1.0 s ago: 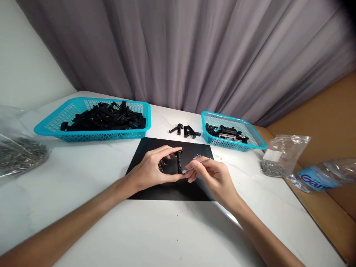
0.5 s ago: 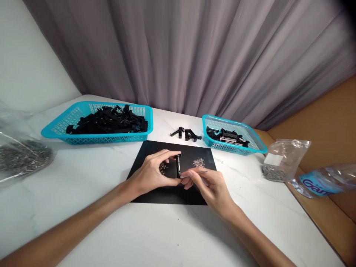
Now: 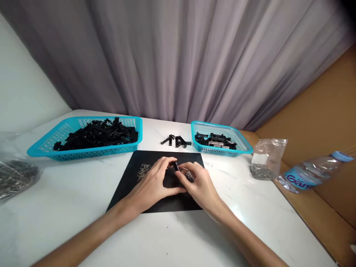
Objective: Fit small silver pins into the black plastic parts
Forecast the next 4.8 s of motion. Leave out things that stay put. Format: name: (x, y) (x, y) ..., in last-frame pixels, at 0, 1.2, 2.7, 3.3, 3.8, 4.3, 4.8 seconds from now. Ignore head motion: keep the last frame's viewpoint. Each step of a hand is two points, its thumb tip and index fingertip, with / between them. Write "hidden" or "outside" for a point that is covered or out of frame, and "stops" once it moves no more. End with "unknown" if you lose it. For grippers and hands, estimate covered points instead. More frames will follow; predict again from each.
black plastic part: (182, 140) (171, 151) (170, 178) (173, 176) (176, 175) (175, 174) (171, 180)
left hand: (182, 187)/(177, 162) (170, 153)/(170, 146) (172, 168)/(176, 162) (171, 166)/(175, 163) (174, 168)/(173, 167) (178, 184)/(174, 172) (176, 171)/(175, 173)
right hand: (180, 170)/(179, 167) (197, 169)/(188, 162) (200, 166)/(197, 167) (193, 177)/(190, 178) (192, 178)/(190, 180) (192, 177)/(193, 182) (188, 179)/(187, 181)

